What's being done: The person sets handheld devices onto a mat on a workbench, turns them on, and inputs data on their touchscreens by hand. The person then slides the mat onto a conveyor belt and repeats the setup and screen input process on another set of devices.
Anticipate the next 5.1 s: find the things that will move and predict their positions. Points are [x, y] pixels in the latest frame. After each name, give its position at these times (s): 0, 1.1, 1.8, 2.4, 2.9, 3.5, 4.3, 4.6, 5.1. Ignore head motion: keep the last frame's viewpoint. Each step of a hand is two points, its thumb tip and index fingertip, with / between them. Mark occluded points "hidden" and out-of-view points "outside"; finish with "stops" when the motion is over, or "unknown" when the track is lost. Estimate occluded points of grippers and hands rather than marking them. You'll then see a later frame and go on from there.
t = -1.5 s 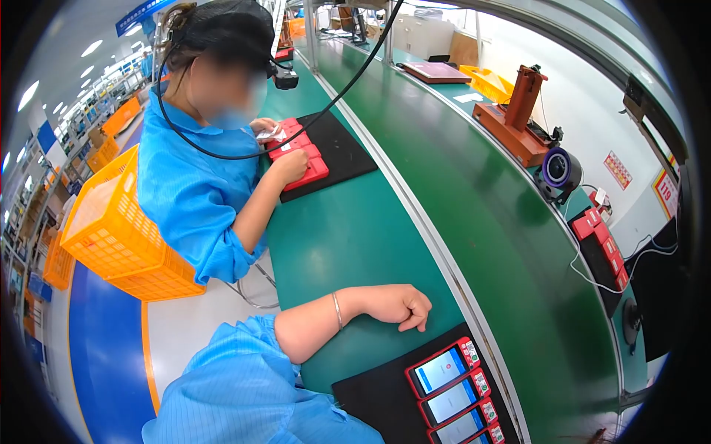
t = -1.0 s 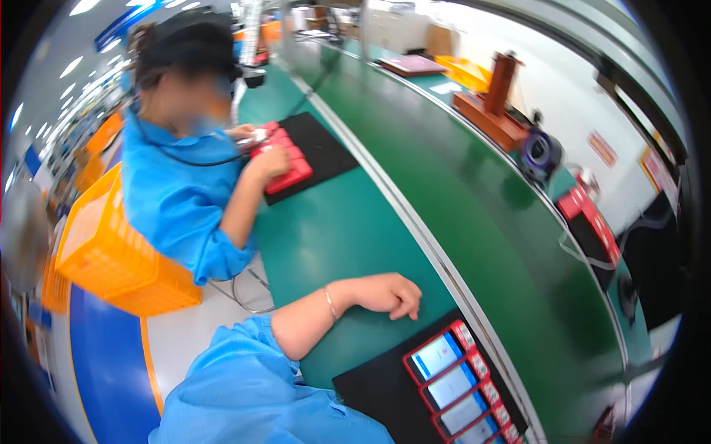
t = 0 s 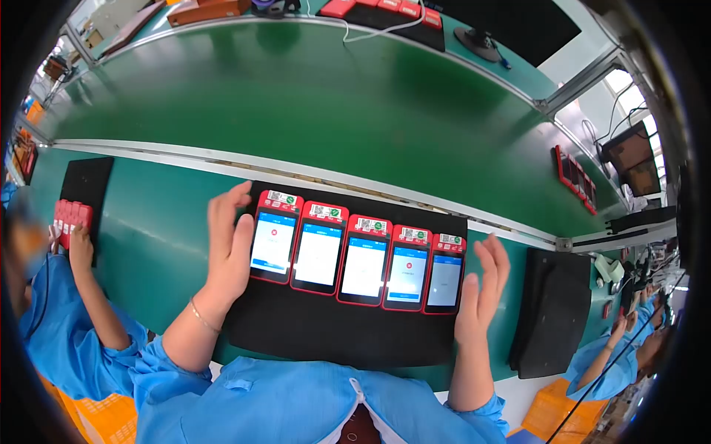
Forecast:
left hand: [247, 221]/[250, 190] [254, 274]/[250, 245] [259, 307]/[254, 278] [256, 302]/[252, 272] [247, 298]/[247, 269] [245, 293]/[246, 266] [262, 279]/[259, 249] [260, 267]/[255, 238] [259, 266]/[259, 236]
right hand: [466, 277]/[471, 247] [420, 302]/[414, 281] [405, 327]/[404, 304] [402, 323]/[401, 302] [401, 321]/[397, 301] [402, 321]/[398, 301] [413, 302]/[413, 284] [425, 293]/[418, 274] [422, 289]/[419, 269]

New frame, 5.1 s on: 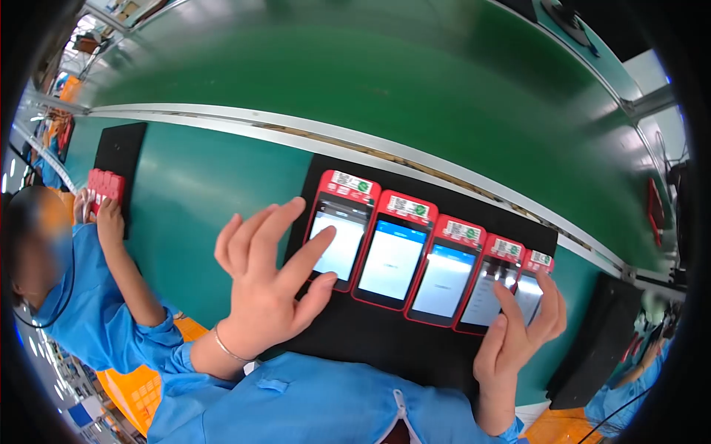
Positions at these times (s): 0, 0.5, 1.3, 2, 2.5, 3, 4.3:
left hand: [320, 275]/[323, 237] [331, 279]/[327, 239] [369, 338]/[363, 298] [376, 361]/[374, 329] [421, 365]/[414, 330] [433, 380]/[428, 345] [439, 391]/[435, 356]
right hand: [504, 320]/[504, 292] [532, 329]/[530, 305] [529, 326]/[531, 302] [512, 352]/[512, 330] [512, 351]/[511, 328] [513, 349]/[510, 330] [519, 346]/[518, 324]

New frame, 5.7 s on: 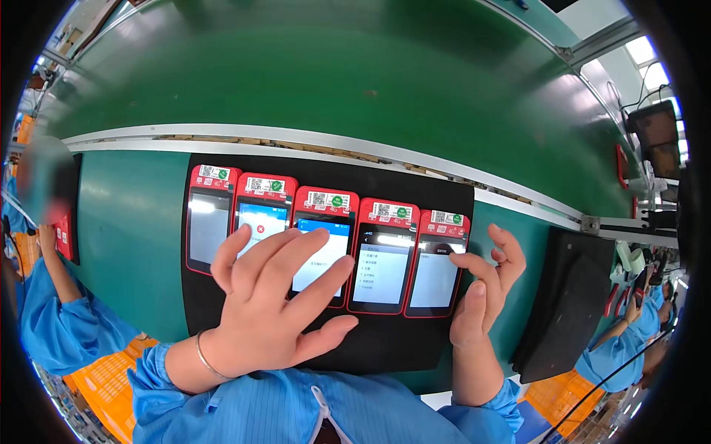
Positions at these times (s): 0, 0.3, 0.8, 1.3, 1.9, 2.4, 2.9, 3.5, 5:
left hand: [348, 319]/[341, 267] [328, 329]/[315, 278] [186, 259]/[175, 227] [191, 251]/[184, 213] [232, 280]/[221, 232] [219, 284]/[213, 238] [226, 324]/[225, 286] [231, 314]/[230, 279] [228, 306]/[230, 274]
right hand: [473, 283]/[452, 260] [469, 280]/[453, 256] [474, 276]/[459, 254] [480, 272]/[465, 249] [360, 315]/[355, 283] [324, 322]/[314, 291] [299, 322]/[288, 293] [296, 328]/[289, 300] [312, 328]/[300, 299]

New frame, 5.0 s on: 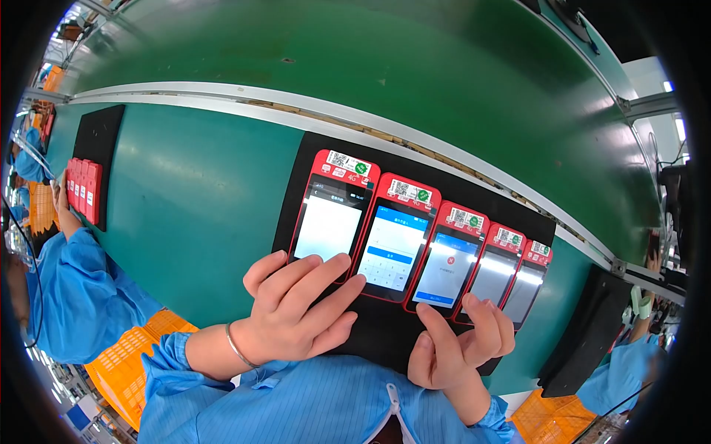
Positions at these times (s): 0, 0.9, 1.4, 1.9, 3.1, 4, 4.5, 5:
left hand: [349, 317]/[355, 283] [371, 293]/[365, 240] [379, 317]/[373, 269] [357, 317]/[351, 268] [355, 316]/[348, 273] stops
right hand: [429, 339]/[423, 310] [434, 339]/[431, 308] [445, 331]/[444, 299] [445, 314]/[447, 277] [428, 338]/[422, 311] [427, 334]/[420, 308] [428, 334]/[422, 308] [447, 326]/[445, 294]

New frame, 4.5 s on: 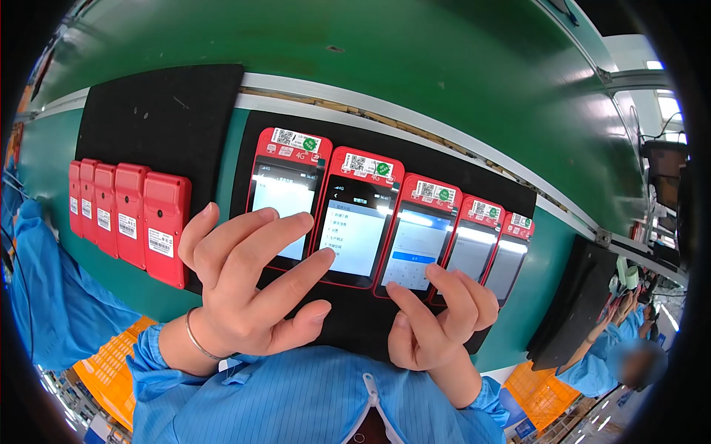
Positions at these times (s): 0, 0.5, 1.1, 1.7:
right hand: [403, 315]/[395, 289] [423, 305]/[418, 272] [444, 277]/[444, 243] [435, 281]/[435, 246]

